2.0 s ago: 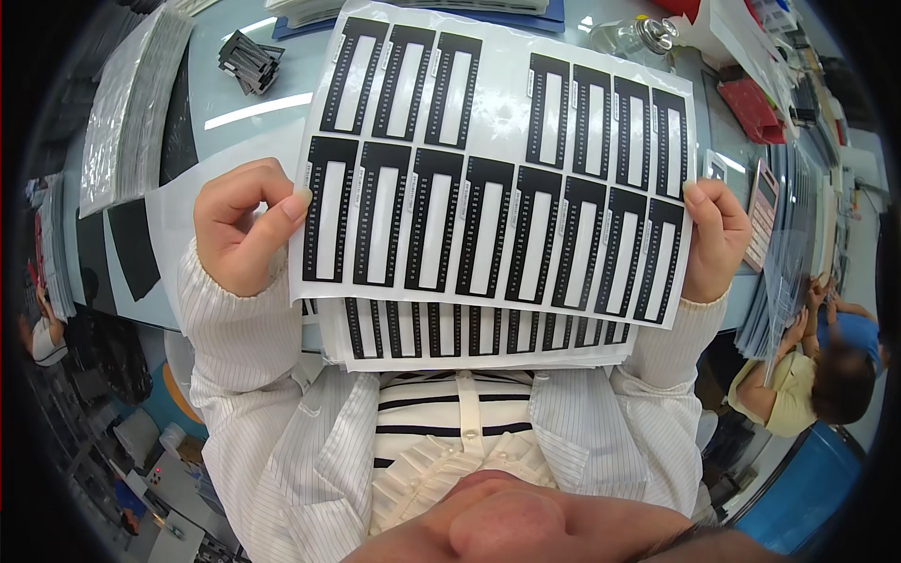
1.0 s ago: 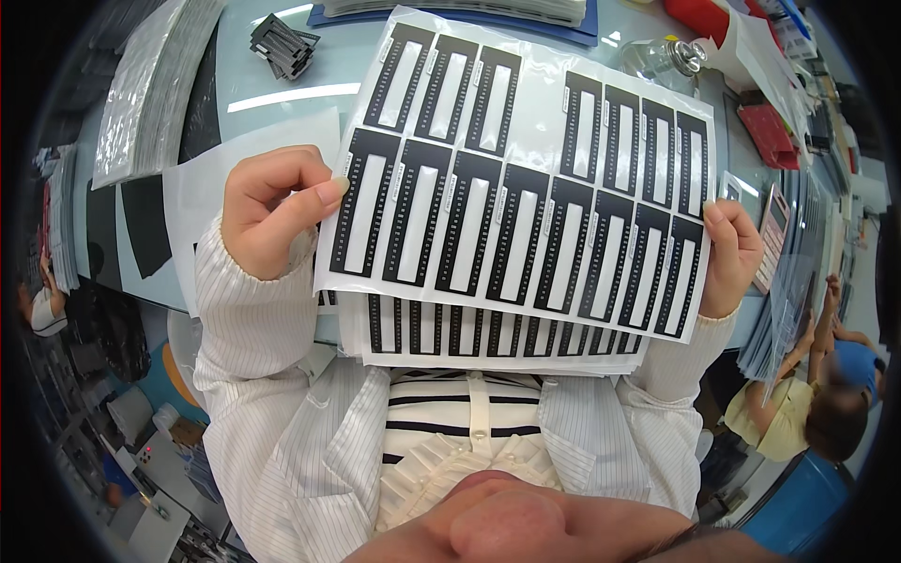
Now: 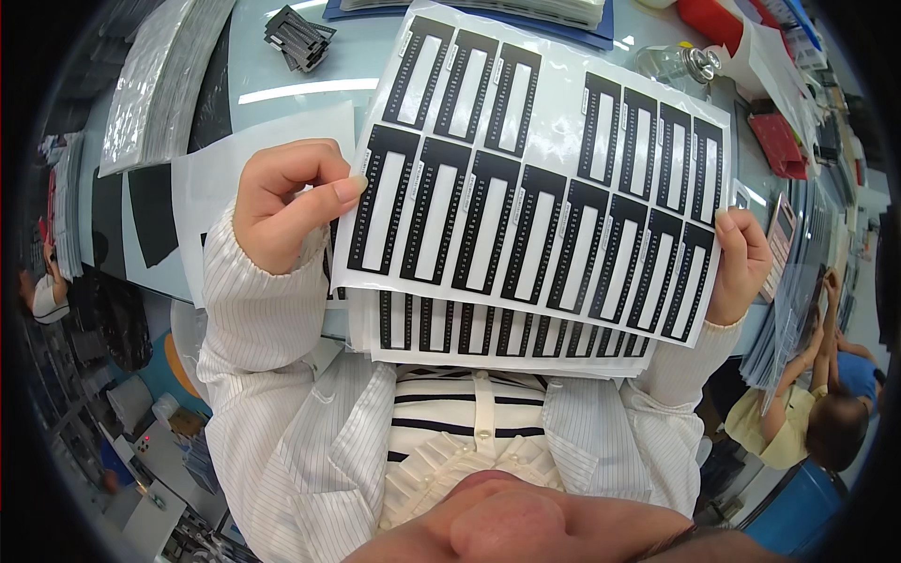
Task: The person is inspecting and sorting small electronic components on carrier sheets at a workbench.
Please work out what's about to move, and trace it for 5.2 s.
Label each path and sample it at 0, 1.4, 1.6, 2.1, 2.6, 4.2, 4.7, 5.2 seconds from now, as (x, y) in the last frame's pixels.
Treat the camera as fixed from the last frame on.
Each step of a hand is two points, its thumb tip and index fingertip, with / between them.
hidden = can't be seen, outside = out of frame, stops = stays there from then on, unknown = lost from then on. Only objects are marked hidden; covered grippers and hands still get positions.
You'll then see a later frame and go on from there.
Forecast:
white carrier sheet of black frame components: (548, 170) (548, 161) (549, 166) (550, 171) (546, 175) (542, 175) (541, 176) (532, 212)
left hand: (349, 191)/(341, 208) (351, 191)/(343, 197) (354, 193)/(346, 194) (353, 197)/(346, 199) (353, 200)/(344, 203) (347, 201)/(341, 203) (346, 200)/(338, 204) (344, 272)/(332, 255)
right hand: (723, 216)/(717, 226) (725, 213)/(720, 222) (727, 212)/(721, 222) (724, 210)/(716, 220) (723, 209)/(714, 220) (719, 209)/(712, 219) (716, 209)/(711, 222) (678, 231)/(677, 241)

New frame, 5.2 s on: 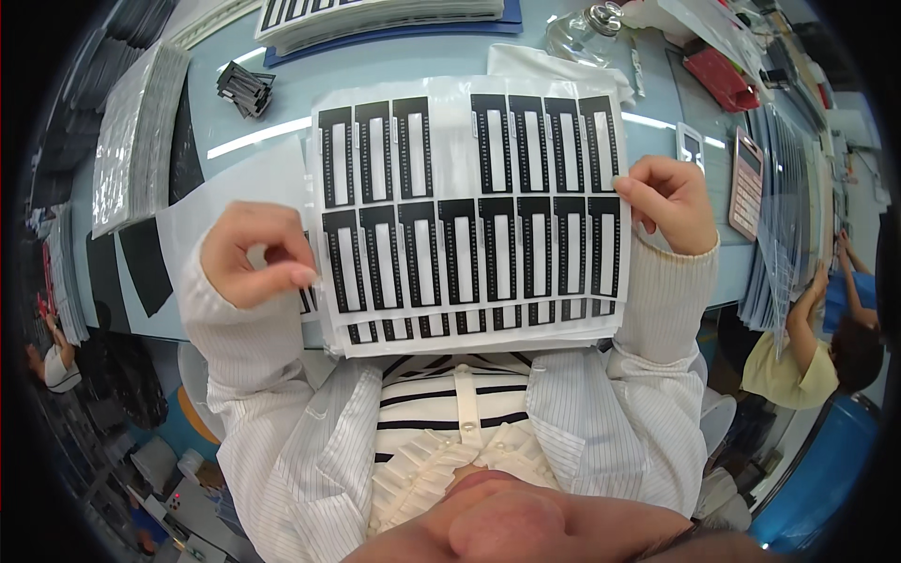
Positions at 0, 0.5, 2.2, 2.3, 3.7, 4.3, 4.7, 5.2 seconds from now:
white carrier sheet of black frame components: (474, 198) (464, 185) (482, 186) (480, 185) (472, 175) (469, 176) (466, 181) (463, 185)
partly empty carrier sheet: (246, 190) (246, 190) (246, 227) (245, 229) (220, 281) (230, 267) (213, 220) (213, 220)
black rectangular frame component: hidden (206, 302) (196, 293) (196, 296) (232, 303) (238, 301) (222, 333) (340, 147)
left hand: (307, 279)/(298, 268) (223, 293)/(204, 254) (214, 302)/(170, 263) (213, 305)/(171, 270) (224, 308)/(172, 283) (216, 300)/(212, 284) (200, 331)/(201, 325) (281, 118)/(290, 111)
right hand: (620, 182)/(624, 194) (614, 174)/(620, 188) (599, 169)/(605, 182) (599, 168)/(605, 182) (613, 158)/(621, 175) (612, 158)/(618, 175) (604, 159)/(608, 171) (602, 164)/(608, 178)

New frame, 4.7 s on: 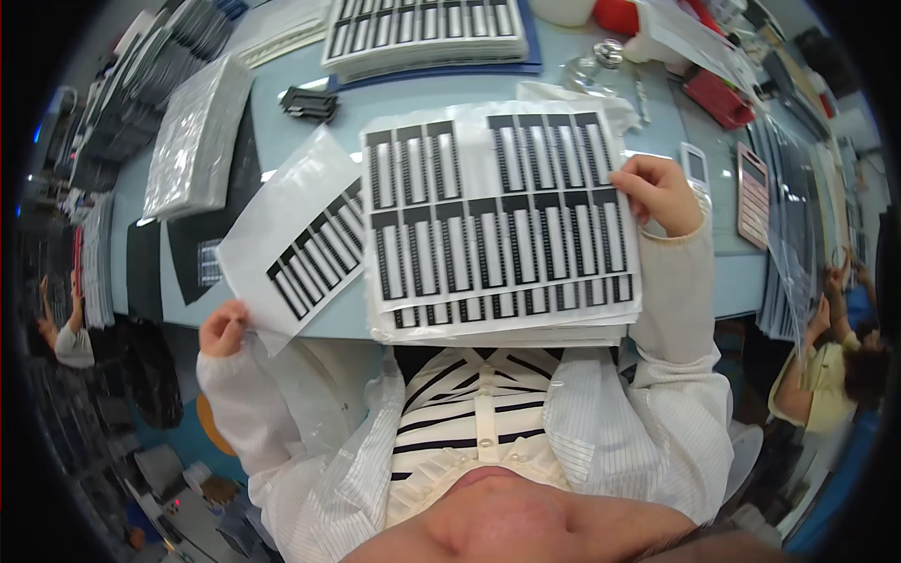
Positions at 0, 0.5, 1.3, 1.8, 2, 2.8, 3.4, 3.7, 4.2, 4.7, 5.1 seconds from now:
white carrier sheet of black frame components: (496, 200) (495, 198) (497, 200) (498, 201) (497, 200) (495, 198) (495, 193) (494, 196) (499, 197) (495, 199) (475, 137)
black rectangular frame component: (255, 329) (397, 148) (484, 139) (486, 142) (483, 140) (478, 153) (478, 153) (477, 158) (483, 159) (476, 161) (456, 96)
left hand: (234, 322)/(236, 318) (346, 124)/(351, 123) (451, 127)/(442, 118) (453, 131)/(446, 118) (451, 130)/(444, 117) (421, 108)/(411, 96) (354, 207)/(346, 226) (351, 201)/(346, 224) (344, 198)/(336, 223) (346, 203)/(336, 230) (329, 133)/(327, 150)

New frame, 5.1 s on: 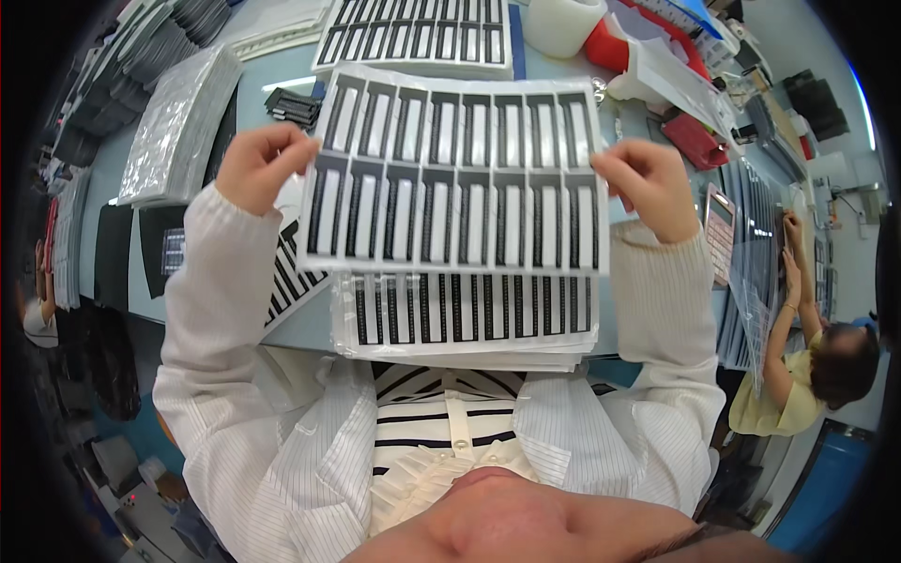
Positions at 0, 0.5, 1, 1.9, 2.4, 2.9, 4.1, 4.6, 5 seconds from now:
white carrier sheet of black frame components: (456, 170) (417, 24) stops
black rectangular frame component: (443, 129) (411, 4) stops
clear plastic film: (465, 310) (465, 310) (465, 310) (456, 270) (455, 270) (461, 263) (641, 369) hidden hidden
left hand: (313, 144)/(309, 161) (325, 6)/(315, 20) (335, 78)/(339, 21) (353, 193)/(361, 154) (360, 183)/(361, 164) (371, 154)/(367, 174) (362, 249)/(380, 189) (364, 268)/(381, 149) (396, 233)/(404, 157)
right hand: (597, 158)/(600, 169) (501, 5)/(519, 13) (490, 79)/(503, 36) (391, 172)/(377, 154) (380, 174)/(375, 170) (389, 180)/(393, 177) (725, 384)/(717, 386) (762, 323)/(776, 315) (324, 388)/(328, 377)

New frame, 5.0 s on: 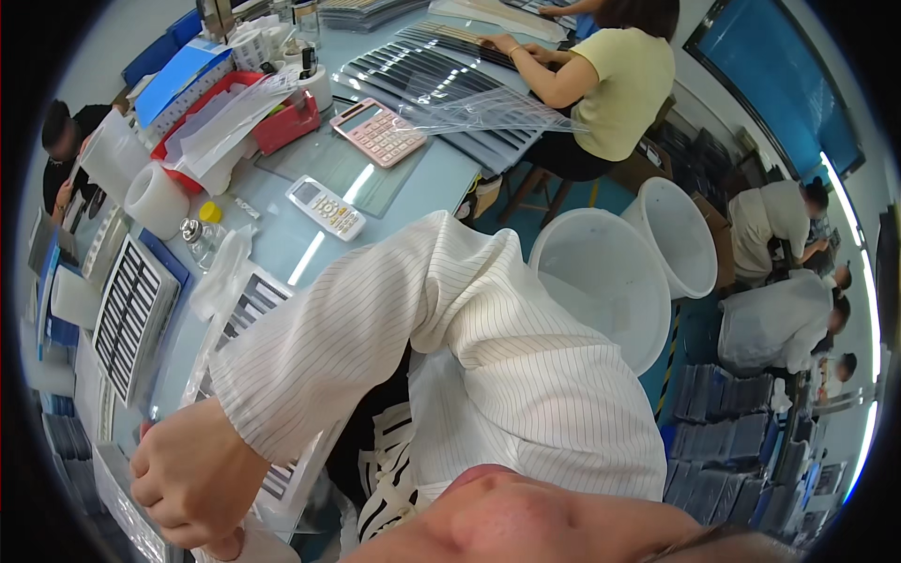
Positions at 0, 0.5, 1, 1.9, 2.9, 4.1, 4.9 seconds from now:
white carrier sheet of black frame components: (256, 310) (256, 310) (256, 310) (256, 310) (263, 397) (246, 387) (258, 392)
left hand: (196, 438)/(164, 405) (203, 406)/(182, 392) (197, 421)/(185, 417) (187, 522)/(194, 527) (204, 447)/(203, 461) (199, 443)/(203, 451) (188, 457)/(200, 470)
right hand: (191, 527)/(175, 518) (219, 305)/(209, 272) (251, 310)/(245, 281) (262, 307)/(247, 256) (268, 277)/(257, 258) (277, 263)/(272, 261) (278, 252)/(275, 248)

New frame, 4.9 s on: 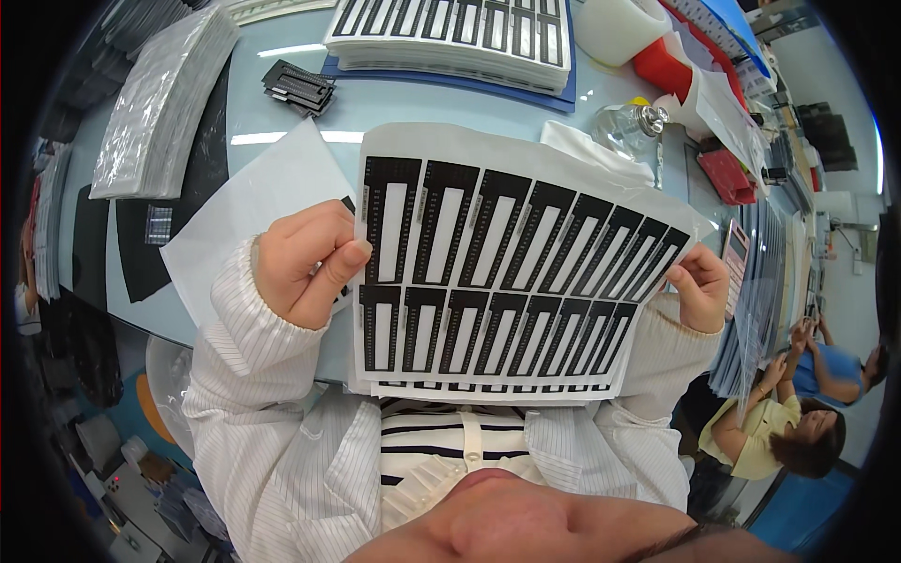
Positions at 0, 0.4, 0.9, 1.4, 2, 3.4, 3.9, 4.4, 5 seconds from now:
white carrier sheet of black frame components: (507, 291) (505, 294) (504, 296) (505, 296) (506, 296) (522, 299) (524, 301) stops
left hand: (368, 250)/(344, 259) (364, 250)/(344, 257) (364, 250)/(344, 257) (360, 248)/(340, 258) (355, 244)/(334, 259) (345, 242)/(324, 254) (335, 246)/(322, 251) (332, 245)/(323, 247) (320, 238)/(323, 234)
right hand: (670, 271)/(669, 261) (670, 272)/(670, 263) (672, 274)/(671, 264) (672, 275)/(670, 263) (671, 278)/(671, 267) (672, 286)/(673, 272) stops

